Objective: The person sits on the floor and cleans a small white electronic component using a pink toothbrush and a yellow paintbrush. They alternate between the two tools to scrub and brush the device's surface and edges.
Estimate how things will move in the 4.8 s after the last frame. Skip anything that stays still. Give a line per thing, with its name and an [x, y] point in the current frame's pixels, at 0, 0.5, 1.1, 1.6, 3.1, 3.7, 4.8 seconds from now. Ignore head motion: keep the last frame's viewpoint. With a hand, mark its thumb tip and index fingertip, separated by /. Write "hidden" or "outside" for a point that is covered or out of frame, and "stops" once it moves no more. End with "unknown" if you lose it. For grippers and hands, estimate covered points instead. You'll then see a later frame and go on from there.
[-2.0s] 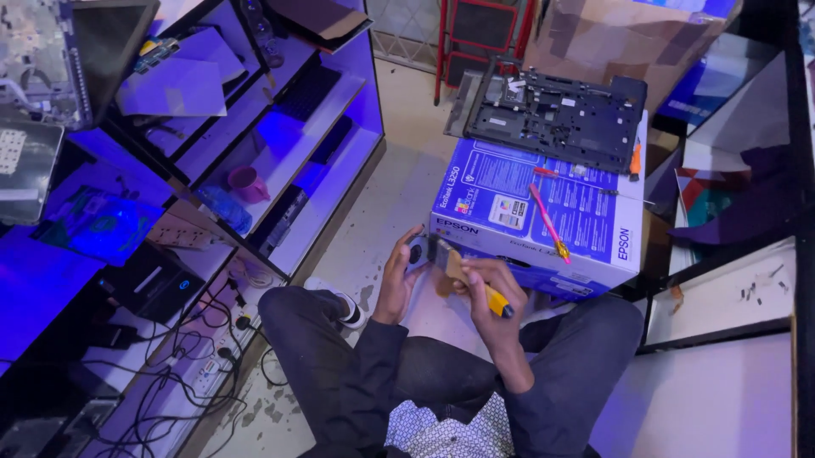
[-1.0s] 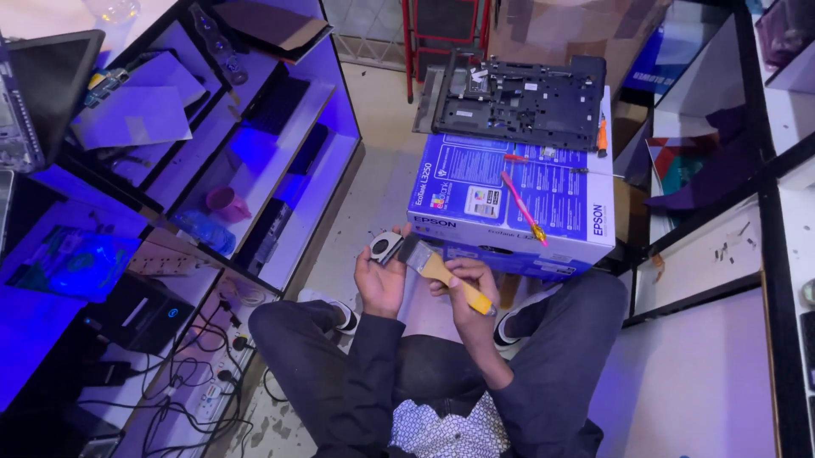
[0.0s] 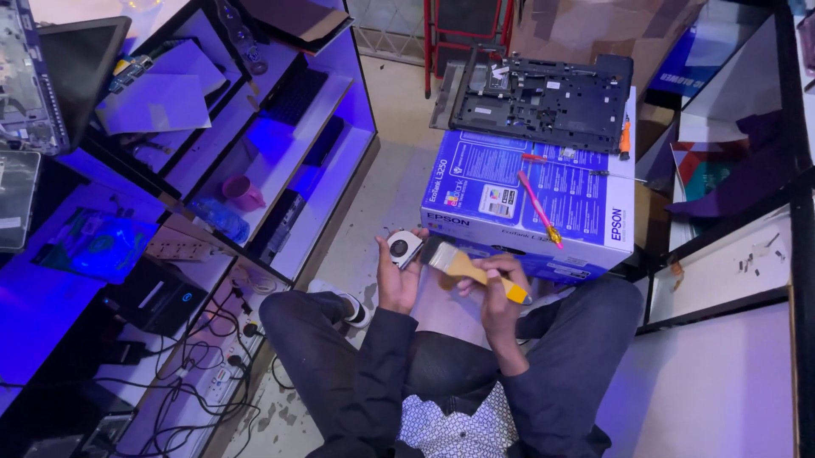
yellow-handled paintbrush: [474, 272] [446, 289] [440, 305] [453, 290] [445, 293] [453, 285] [465, 286]
left hand: [377, 237]/[397, 232] [374, 244]/[395, 233] [378, 245]/[402, 230] [383, 244]/[407, 234] [366, 246]/[398, 231] [369, 247]/[395, 232] [379, 260]/[398, 246]
right hand: [494, 268]/[485, 268] [451, 289]/[441, 288] [440, 305]/[431, 307] [455, 291]/[444, 295] [446, 305]/[437, 303] [455, 292]/[444, 290] [464, 287]/[455, 282]

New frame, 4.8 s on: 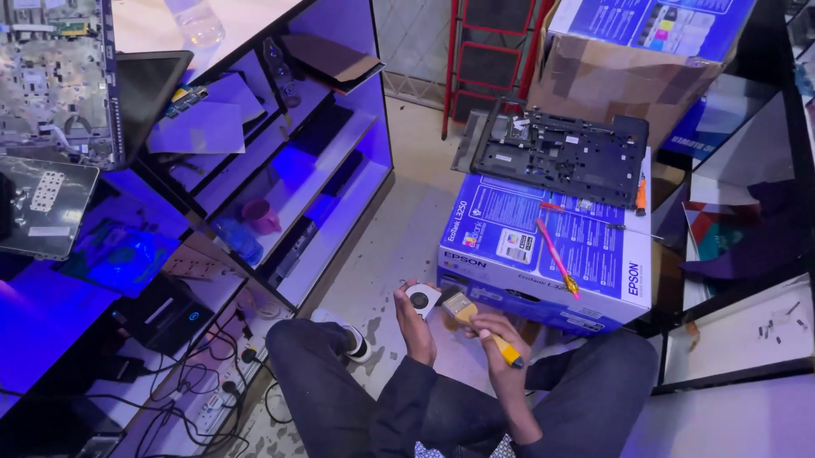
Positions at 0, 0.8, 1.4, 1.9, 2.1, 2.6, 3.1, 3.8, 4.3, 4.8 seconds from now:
small silver laptop cooling fan: [422, 299] [411, 303] [382, 313] [395, 316] [394, 317] [403, 320] [399, 319] [394, 316] stops
yellow-handled paintbrush: [483, 328] [498, 325] [516, 317] [486, 321] [489, 294] [492, 288] [492, 289] [480, 293] [494, 287] [481, 279]
left hand: [395, 294]/[413, 282] [380, 303]/[405, 291] [353, 317]/[371, 301] [367, 317]/[387, 303] [369, 318]/[387, 306] [378, 315]/[396, 306] [376, 317]/[392, 307] [369, 317]/[385, 304] stops
right hand: [482, 329]/[472, 324] [495, 327]/[495, 321] [521, 294]/[514, 298] [485, 300]/[475, 298] [494, 274]/[480, 275] [500, 267]/[485, 273] [499, 267]/[482, 276] [486, 269]/[470, 262] [496, 279]/[505, 251] [481, 278]/[489, 244]

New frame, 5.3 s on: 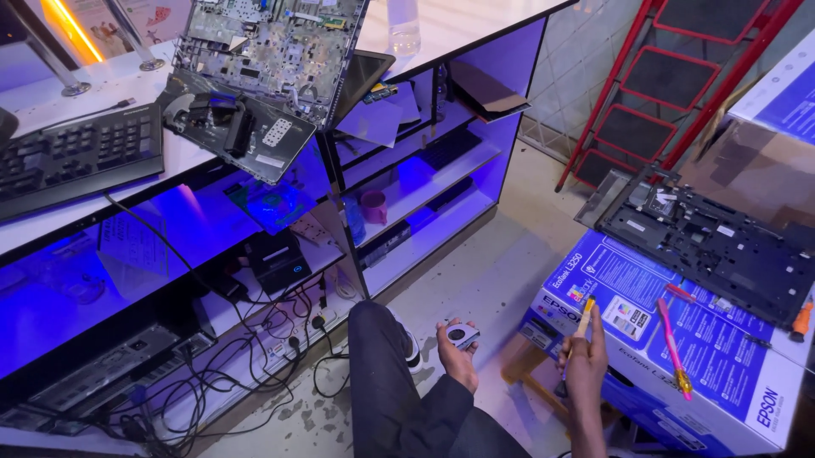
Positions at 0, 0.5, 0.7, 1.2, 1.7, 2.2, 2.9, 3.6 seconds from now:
small silver laptop cooling fan: [461, 335] [463, 335] [463, 335] [465, 337] [478, 331] [452, 331] [483, 338] [479, 344]
yellow-handled paintbrush: [578, 338] [553, 327] [573, 333] [585, 353] [611, 368] [515, 347] [586, 397] [506, 388]
left hand: [437, 326]/[456, 322] [438, 323]/[458, 323] [437, 324]/[459, 325] [441, 323]/[463, 324] [455, 316]/[477, 319] [421, 322]/[447, 319] [469, 325]/[470, 314] [468, 327]/[475, 323]
right hand: [581, 335]/[599, 306] [553, 322]/[564, 290] [576, 331]/[594, 299] [588, 346]/[609, 319] [609, 366]/[641, 346] [511, 344]/[520, 317] [587, 399]/[579, 382] [496, 386]/[491, 378]

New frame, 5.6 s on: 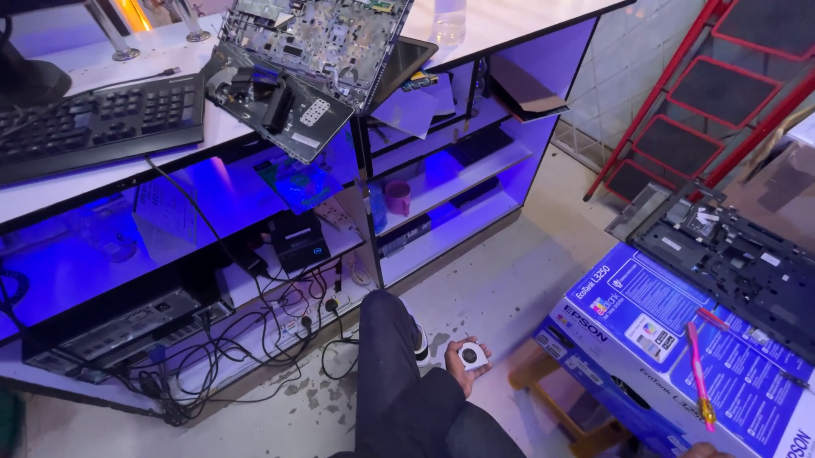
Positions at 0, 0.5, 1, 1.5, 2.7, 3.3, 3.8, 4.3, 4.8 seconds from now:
small silver laptop cooling fan: [471, 355] [477, 350] [476, 361] [479, 356] [501, 322] [506, 318] [507, 321] [511, 324] [515, 328]
yellow-handled paintbrush: hidden hidden hidden outside [557, 365] [533, 373] [552, 377] [585, 393] [543, 397]
left hand: [462, 345]/[474, 339] [468, 337]/[467, 331] [470, 334]/[475, 343] [469, 331]/[479, 338] [478, 309]/[506, 309] [486, 313]/[507, 301] [488, 316]/[511, 302] [489, 317]/[507, 308] [497, 321]/[514, 315]

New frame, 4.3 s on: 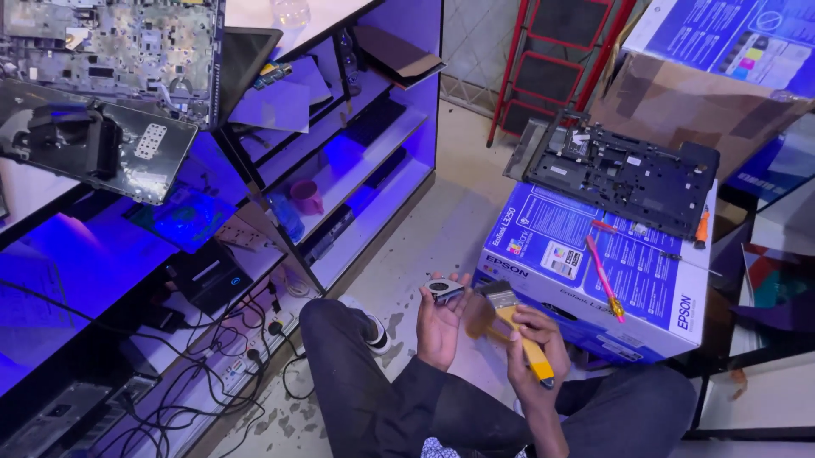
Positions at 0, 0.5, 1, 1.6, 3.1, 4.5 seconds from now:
small silver laptop cooling fan: [444, 290] [449, 293] [456, 297] [461, 299] [458, 297] [452, 292]
yellow-handled paintbrush: [520, 333] [487, 350] [499, 346] [549, 345] [611, 348] [515, 350]
left hand: [423, 290]/[438, 276] [430, 293]/[445, 281] [435, 293]/[450, 281] [434, 292]/[450, 285] [447, 296]/[453, 283] [433, 295]/[454, 280]
right hand: [516, 328]/[521, 329] [482, 354]/[483, 347] [494, 359]/[481, 346] [559, 349]/[541, 351] [653, 367]/[634, 362] [522, 365]/[514, 360]

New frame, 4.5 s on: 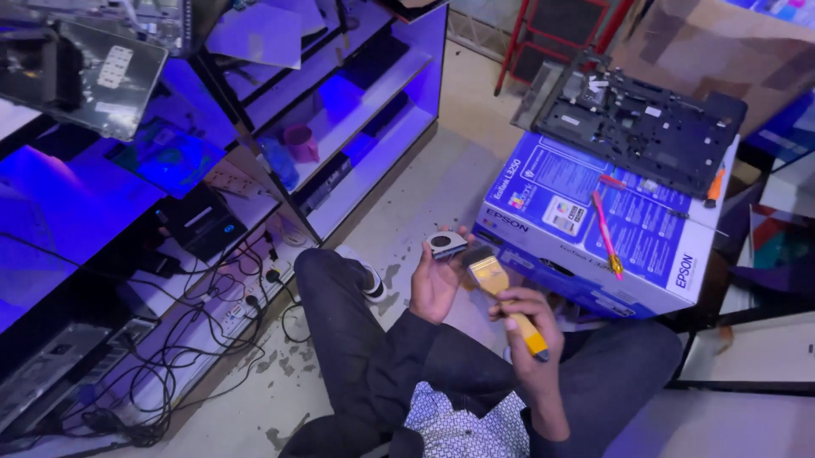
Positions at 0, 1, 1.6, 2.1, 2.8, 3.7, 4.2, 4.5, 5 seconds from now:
small silver laptop cooling fan: [446, 243] [453, 244] [460, 252] [457, 246] [463, 263] stops
yellow-handled paintbrush: [506, 302] [484, 298] [513, 291] [504, 306] [509, 290] [510, 285] [511, 282] [512, 279] [505, 283]
left hand: [426, 245]/[448, 230] [437, 249]/[455, 229] [449, 254]/[458, 235] [443, 251]/[452, 229] [452, 255]/[472, 237] [456, 247]/[478, 233] stops
right hand: [512, 317]/[504, 311] [489, 309]/[482, 313] [517, 295]/[511, 300] [510, 322]/[520, 313] [520, 304]/[525, 304] [515, 291]/[520, 293] [521, 280]/[525, 286] [520, 276]/[523, 281] [510, 280]/[516, 286]

